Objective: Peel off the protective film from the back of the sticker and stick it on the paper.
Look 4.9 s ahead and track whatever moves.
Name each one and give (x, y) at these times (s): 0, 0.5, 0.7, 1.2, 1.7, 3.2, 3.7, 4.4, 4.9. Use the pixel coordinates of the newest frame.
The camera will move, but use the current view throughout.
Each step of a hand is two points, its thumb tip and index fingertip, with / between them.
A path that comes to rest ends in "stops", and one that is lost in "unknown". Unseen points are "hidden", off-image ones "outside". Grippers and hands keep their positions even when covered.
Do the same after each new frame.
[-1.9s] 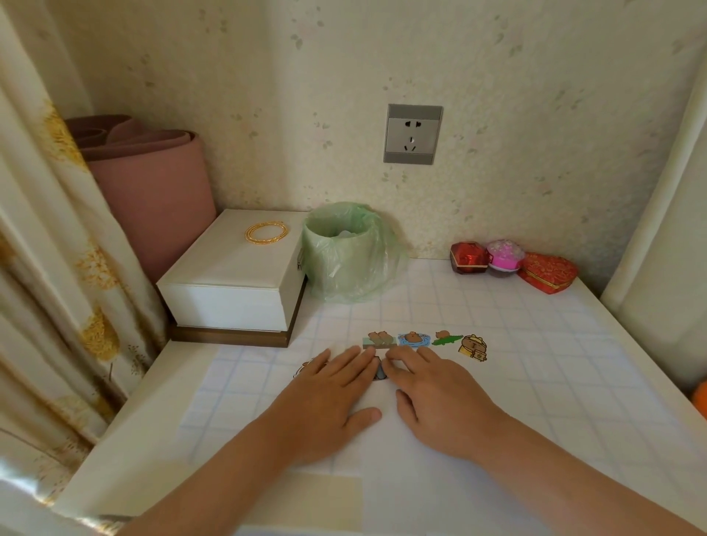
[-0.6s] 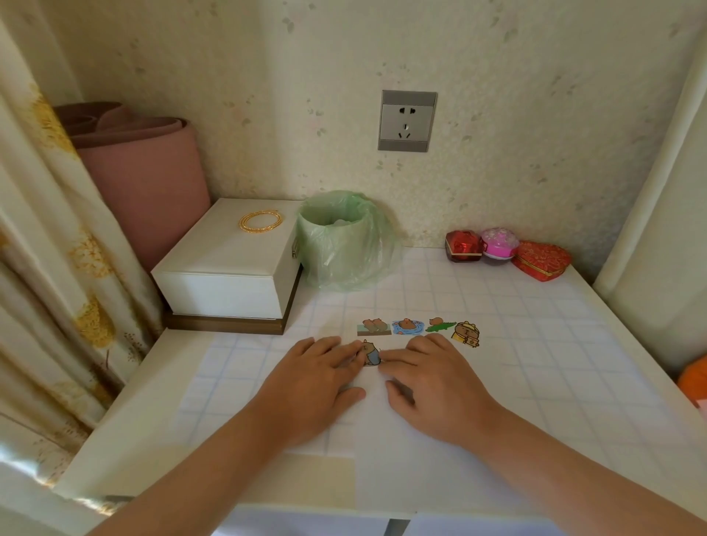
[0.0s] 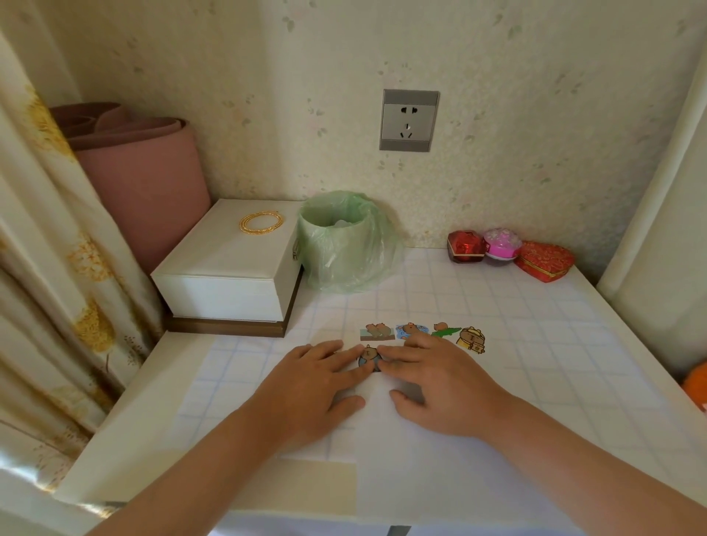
orange capybara sticker with dark paws: hidden hidden (325, 361) (318, 353) (327, 302) (374, 304) (375, 301) (367, 288) (368, 290)
left hand: (365, 393)/(373, 362) (332, 343)/(344, 321) (308, 344)/(321, 318) (313, 371)/(315, 348) (333, 303)/(324, 307) (380, 288)/(380, 295) (379, 296)/(379, 301) (380, 287)/(380, 287) (378, 287)/(381, 286)
right hand: (391, 390)/(380, 371) (383, 352)/(379, 360) (351, 348)/(340, 344) (321, 348)/(325, 345) (353, 314)/(350, 319) (387, 289)/(382, 299) (387, 294)/(384, 298) (389, 285)/(382, 295) (390, 286)/(384, 300)

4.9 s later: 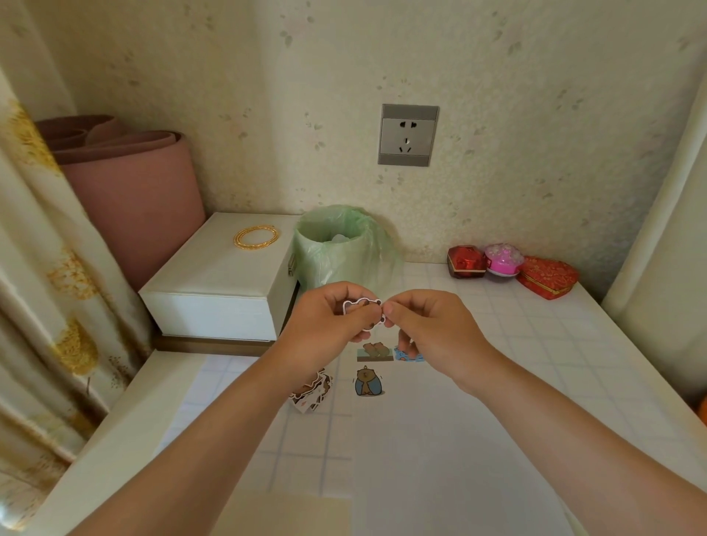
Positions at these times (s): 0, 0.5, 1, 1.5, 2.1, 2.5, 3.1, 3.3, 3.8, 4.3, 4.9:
orange capybara sticker with dark paws: (366, 311) (364, 311) (366, 314) (369, 311) (354, 302) (345, 296) (289, 265) (282, 266) (304, 269) (347, 304) (399, 345)
white sticker backing film: hidden hidden hidden hidden hidden (365, 295) (330, 221) (326, 217) hidden hidden hidden
left hand: (376, 307)/(379, 306) (376, 310)/(381, 308) (380, 315)/(384, 313) (381, 309)/(380, 299) (377, 305)/(381, 311) (332, 294)/(332, 305) (272, 280)/(278, 293) (266, 281)/(271, 294) (291, 286)/(294, 296) (357, 311)/(353, 329) (393, 317)/(396, 324)
right hand: (389, 306)/(382, 321) (387, 313)/(380, 324) (387, 314)/(379, 328) (394, 308)/(385, 325) (382, 306)/(375, 312) (384, 295)/(375, 304) (348, 221)/(351, 239) (344, 219)/(348, 232) (340, 246)/(322, 231) (371, 319)/(370, 322) (405, 333)/(406, 336)

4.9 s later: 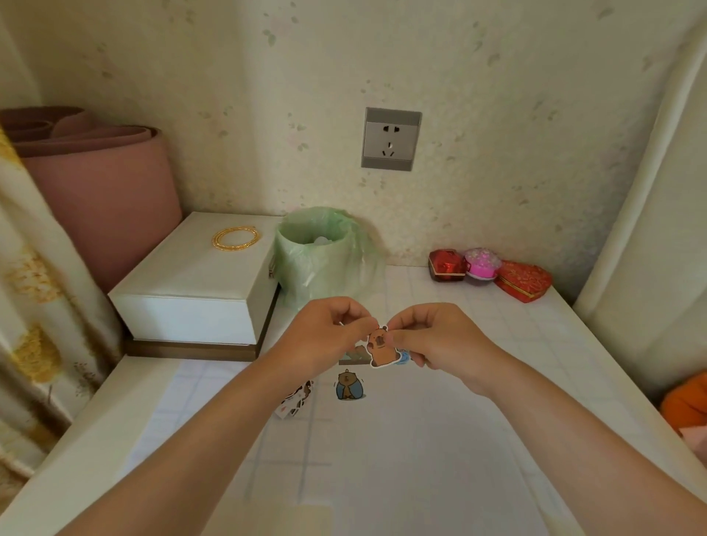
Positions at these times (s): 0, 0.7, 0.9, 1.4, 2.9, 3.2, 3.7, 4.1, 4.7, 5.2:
orange capybara sticker with dark paws: (381, 348) (403, 363) (402, 374) (380, 383) stops
left hand: (376, 320)/(378, 327) (369, 322)/(376, 330) (364, 369)/(368, 348) (367, 407)/(367, 349) (365, 397)/(394, 390) (368, 410)/(371, 397) (372, 419)/(378, 386) (369, 424)/(367, 410) (374, 389)/(375, 388) (374, 390)/(376, 378)
right hand: (387, 337)/(388, 339) (406, 358)/(408, 358) (403, 365)/(406, 368) (378, 370)/(384, 372) (377, 369)/(381, 361) (394, 384)/(391, 385) (406, 409)/(394, 394) (406, 413)/(392, 398) (398, 409)/(388, 383) (395, 397)/(386, 382)

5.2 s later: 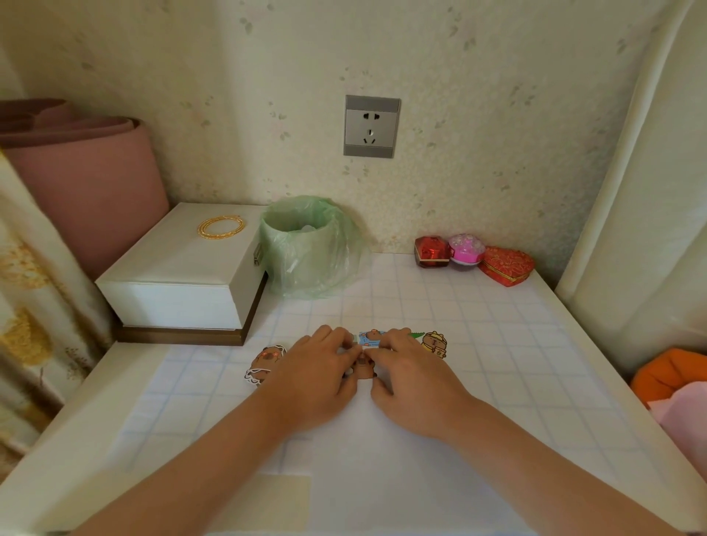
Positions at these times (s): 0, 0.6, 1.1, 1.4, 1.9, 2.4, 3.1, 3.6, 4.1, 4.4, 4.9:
capybara sticker with red cheeks: (267, 358) (267, 358) (267, 358) (267, 358) (269, 359) (267, 358) (280, 333) (368, 340) (381, 325) (364, 322) (357, 324)
left hand: (354, 370)/(357, 359) (357, 400)/(356, 375) (326, 361)/(339, 363) (264, 350)/(274, 333) (265, 354)/(259, 352) (258, 350)/(251, 349) (278, 322)/(279, 329) (375, 330)/(369, 332) (385, 307)/(385, 307) (363, 305)/(365, 309) (361, 311)/(365, 312)
right hand: (374, 376)/(367, 362) (377, 377)/(360, 362) (358, 357)/(351, 358) (308, 361)/(299, 341) (268, 358)/(275, 352) (269, 357)/(276, 350) (289, 319)/(288, 317) (383, 327)/(378, 327) (395, 311)/(391, 312) (378, 303)/(368, 310) (371, 309)/(365, 318)

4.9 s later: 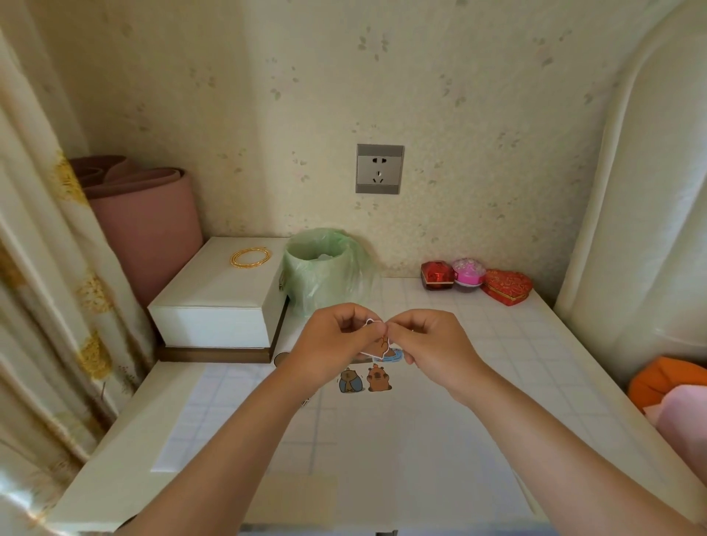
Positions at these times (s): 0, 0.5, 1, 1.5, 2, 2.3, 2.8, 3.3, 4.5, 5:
capybara sticker with red cheeks: (376, 338) (372, 340) (376, 342) (375, 335) (376, 338) (373, 333) (334, 313) (302, 291) (372, 320) (386, 330)
white sticker backing film: hidden hidden hidden hidden hidden (383, 328) (379, 309) (321, 245) hidden hidden
left hand: (378, 327)/(382, 328) (374, 328)/(379, 328) (376, 330)/(383, 329) (378, 323)/(372, 321) (373, 326)/(379, 333) (367, 326)/(374, 334) (316, 310)/(320, 325) (285, 294)/(290, 306) (348, 311)/(356, 335) (372, 330)/(375, 334)
right hand: (387, 325)/(382, 333) (389, 327)/(382, 338) (390, 328)/(379, 341) (393, 322)/(384, 339) (385, 326)/(376, 335) (385, 316)/(383, 334) (398, 303)/(389, 311) (334, 237)/(335, 250) (380, 322)/(381, 325) (398, 330)/(394, 335)

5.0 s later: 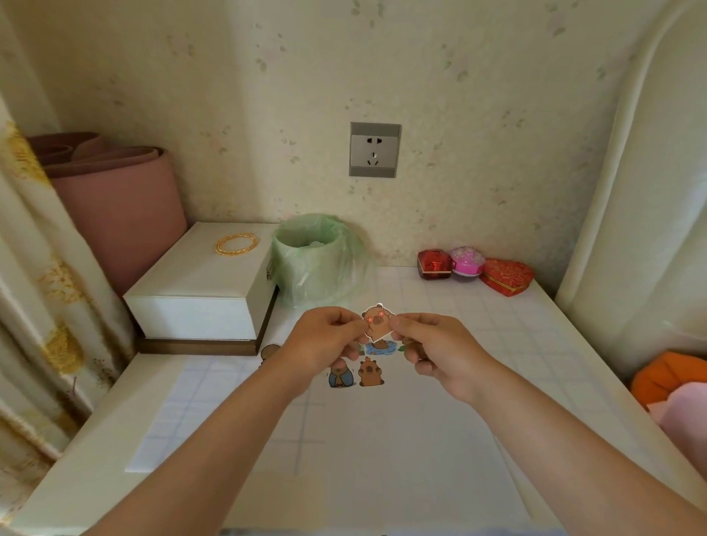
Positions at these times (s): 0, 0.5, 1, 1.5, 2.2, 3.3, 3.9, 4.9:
capybara sticker with red cheeks: (378, 323) (395, 334) (410, 329) (403, 365) (399, 369) stops
left hand: (363, 322)/(367, 327) (376, 331)/(380, 337) (382, 332)/(387, 325) (389, 392)/(381, 342) (388, 396)/(379, 344) (387, 391)/(390, 373) (389, 395)/(410, 369) (392, 388)/(390, 370)
right hand: (391, 322)/(387, 328) (407, 322)/(403, 321) (421, 317)/(418, 321) (402, 353)/(409, 360) (397, 359)/(401, 362) (400, 360)/(406, 344) (414, 366)/(398, 362) (419, 392)/(405, 370)

